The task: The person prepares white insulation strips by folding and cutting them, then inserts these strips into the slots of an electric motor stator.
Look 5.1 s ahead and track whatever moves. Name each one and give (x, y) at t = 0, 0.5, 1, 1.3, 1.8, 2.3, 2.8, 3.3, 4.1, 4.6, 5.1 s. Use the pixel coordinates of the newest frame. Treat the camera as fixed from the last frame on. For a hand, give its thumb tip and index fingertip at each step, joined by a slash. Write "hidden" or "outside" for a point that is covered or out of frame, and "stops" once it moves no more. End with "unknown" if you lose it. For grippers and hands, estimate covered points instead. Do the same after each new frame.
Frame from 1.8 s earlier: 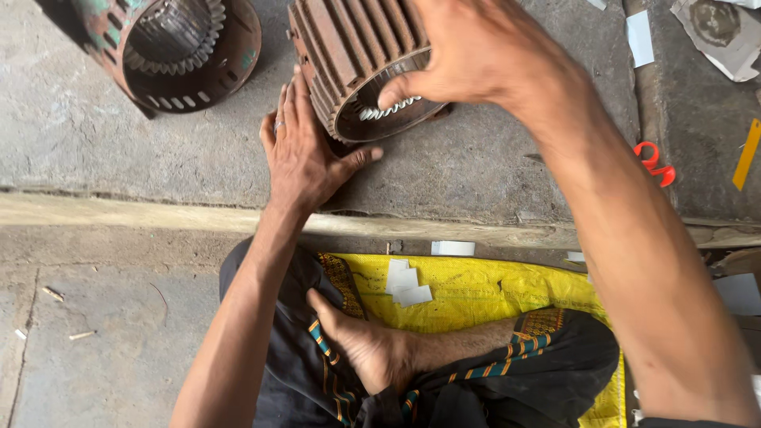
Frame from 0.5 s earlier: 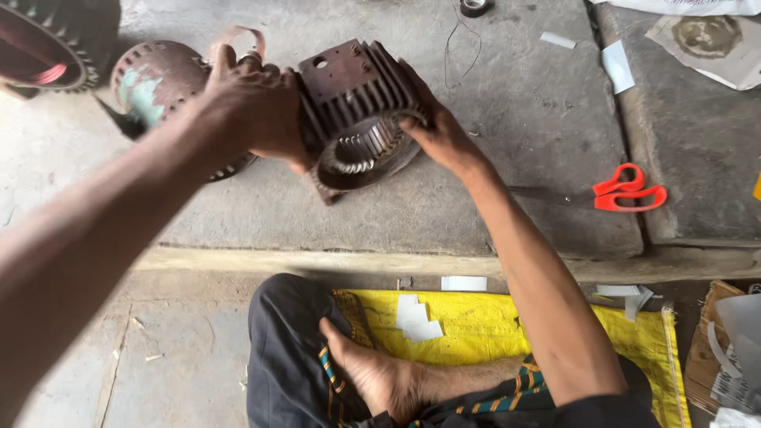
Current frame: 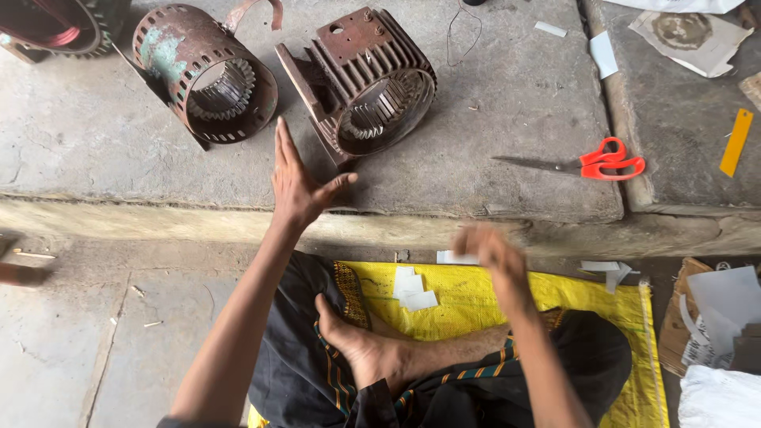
rusty finned motor stator: (364, 86) (350, 98) (366, 92) (356, 94) (364, 82) stops
white insulation strip: hidden hidden hidden hidden hidden hidden (472, 285) (418, 302) (423, 288) (417, 256) (424, 232)
white insulation strip: hidden hidden hidden hidden hidden hidden hidden hidden (454, 278) (439, 258) (441, 253)
left hand: (360, 183)/(274, 118) (363, 180)/(323, 129) (368, 148)/(330, 104) (362, 160)/(304, 102) (356, 332)/(355, 301) (383, 319)/(388, 299) (389, 320)/(393, 301) (411, 295)/(417, 298) (405, 286)/(416, 281) (408, 270)/(404, 244) (405, 231)/(409, 224)
right hand: (481, 250)/(464, 235) (446, 301)/(441, 289) (488, 286)/(488, 279) (474, 276)/(485, 273) (462, 266)/(486, 260) (461, 273)/(465, 261) (471, 278)/(476, 273) (456, 270)/(476, 273) (474, 292)/(474, 285) (448, 275)/(450, 272) (449, 269)/(450, 272)

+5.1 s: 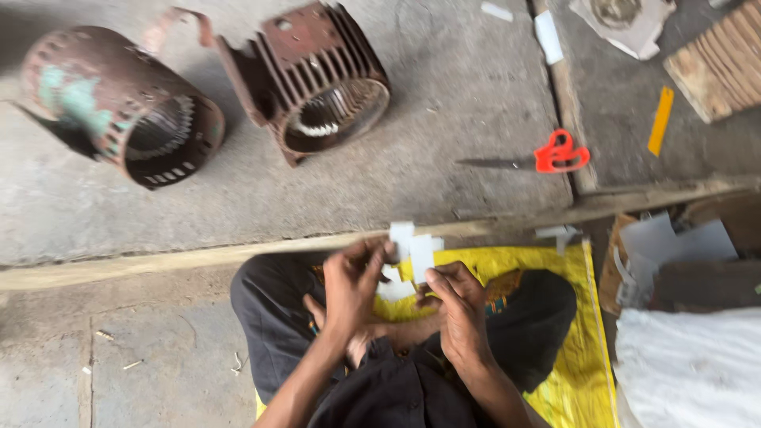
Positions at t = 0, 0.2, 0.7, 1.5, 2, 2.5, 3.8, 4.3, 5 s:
white insulation strip: (402, 237) (355, 174) stops
white insulation strip: (422, 258) (423, 256) (407, 275) (409, 295) (410, 291) (413, 302) (411, 317) (414, 334) (417, 288)
left hand: (387, 245)/(388, 233) (355, 199)/(338, 184) (403, 269)/(405, 259) (399, 284)/(403, 278) (403, 293)/(400, 275) (404, 299)/(402, 283) (400, 306)/(401, 304) (407, 313)/(410, 318) (407, 300)/(409, 295)
right hand: (432, 274)/(433, 275) (434, 274)/(434, 275) (416, 276)/(419, 263) (417, 287)/(417, 282) (419, 290)/(419, 276) (424, 293)/(427, 284) (441, 304)/(432, 298) (425, 315)/(420, 311) (437, 308)/(431, 310)

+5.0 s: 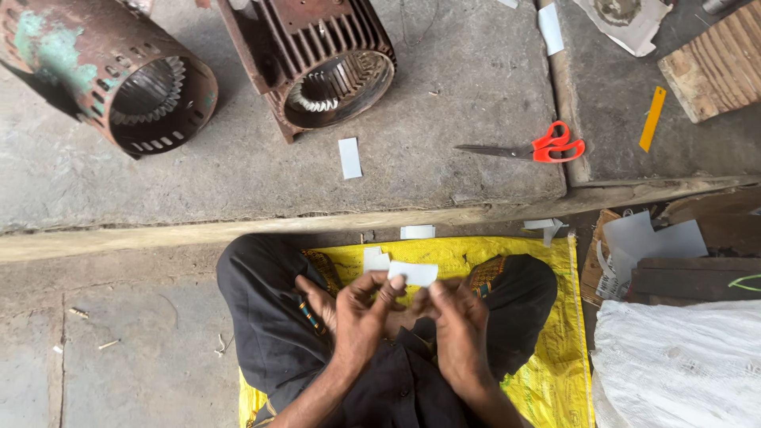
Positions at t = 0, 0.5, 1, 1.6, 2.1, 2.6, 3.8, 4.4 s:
white insulation strip: (413, 273) (410, 311) (413, 317) (419, 318) (425, 319) (417, 319) (352, 155) (349, 110)
left hand: (402, 285)/(404, 281) (402, 296)/(405, 284) (406, 304)/(404, 289) (410, 307)/(407, 296) (413, 313)/(410, 305) (411, 309)/(407, 297) (301, 257)/(317, 254) (293, 279)/(308, 278)
right hand: (432, 294)/(425, 296) (422, 290)/(420, 280) (423, 305)/(426, 292) (427, 304)/(429, 294) (428, 304)/(430, 296) (424, 305)/(422, 296) (373, 147)/(370, 152) (373, 119)/(378, 116)

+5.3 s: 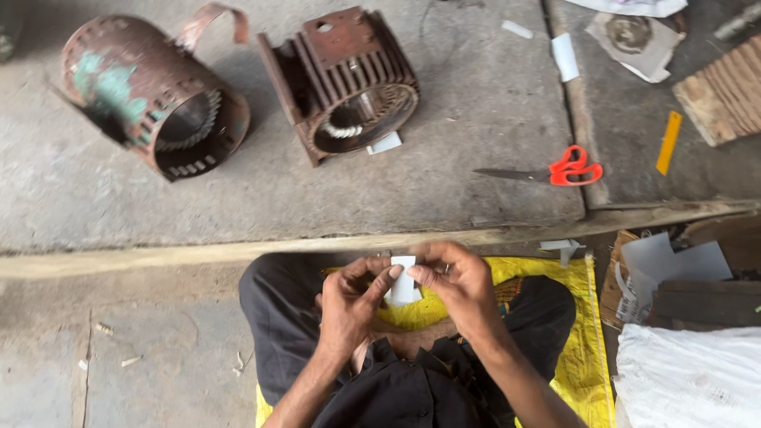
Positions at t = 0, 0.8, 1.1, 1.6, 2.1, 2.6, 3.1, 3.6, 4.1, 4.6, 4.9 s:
white insulation strip: (403, 276) (418, 303) (420, 307) (427, 317) (423, 331) (413, 339) (440, 271) (445, 244) (418, 182) stops
left hand: (396, 274)/(398, 265) (410, 302)/(408, 288) (406, 304)/(408, 293) (410, 299)/(412, 288) (415, 308)/(416, 308) (411, 323)/(406, 313) (419, 303)/(418, 281) (431, 241)/(431, 231) (409, 177)/(408, 169) stops
right hand: (412, 272)/(412, 257) (429, 299)/(430, 285) (430, 301)/(435, 291) (438, 299)/(439, 294) (437, 308)/(427, 308) (420, 322)/(423, 320) (449, 293)/(444, 285) (457, 240)/(455, 224) (423, 176)/(423, 169) (423, 177)/(423, 174) (421, 177)/(421, 174)

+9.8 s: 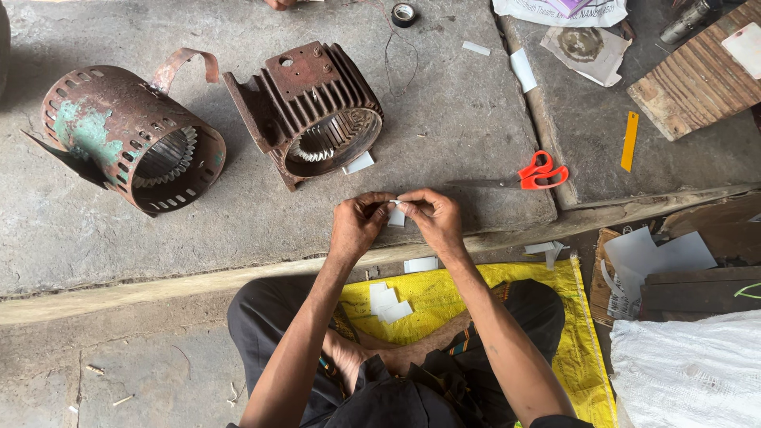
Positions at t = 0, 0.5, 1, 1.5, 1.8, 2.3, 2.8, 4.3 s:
white insulation strip: (397, 214) (397, 213) (398, 214) (396, 212) (401, 215) (325, 192) stops
left hand: (390, 208)/(392, 197) (394, 211)/(393, 197) (392, 207)/(392, 198) (390, 205)/(391, 201) (393, 206)/(396, 203) (323, 201)/(312, 180) (346, 225)/(343, 216) (324, 271)/(320, 254)
right hand: (401, 206)/(402, 197) (402, 204)/(404, 198) (401, 202)/(403, 198) (411, 195)/(404, 194) (407, 198)/(404, 197) (493, 252)/(487, 249) (566, 265)/(566, 260) (571, 265)/(568, 270)

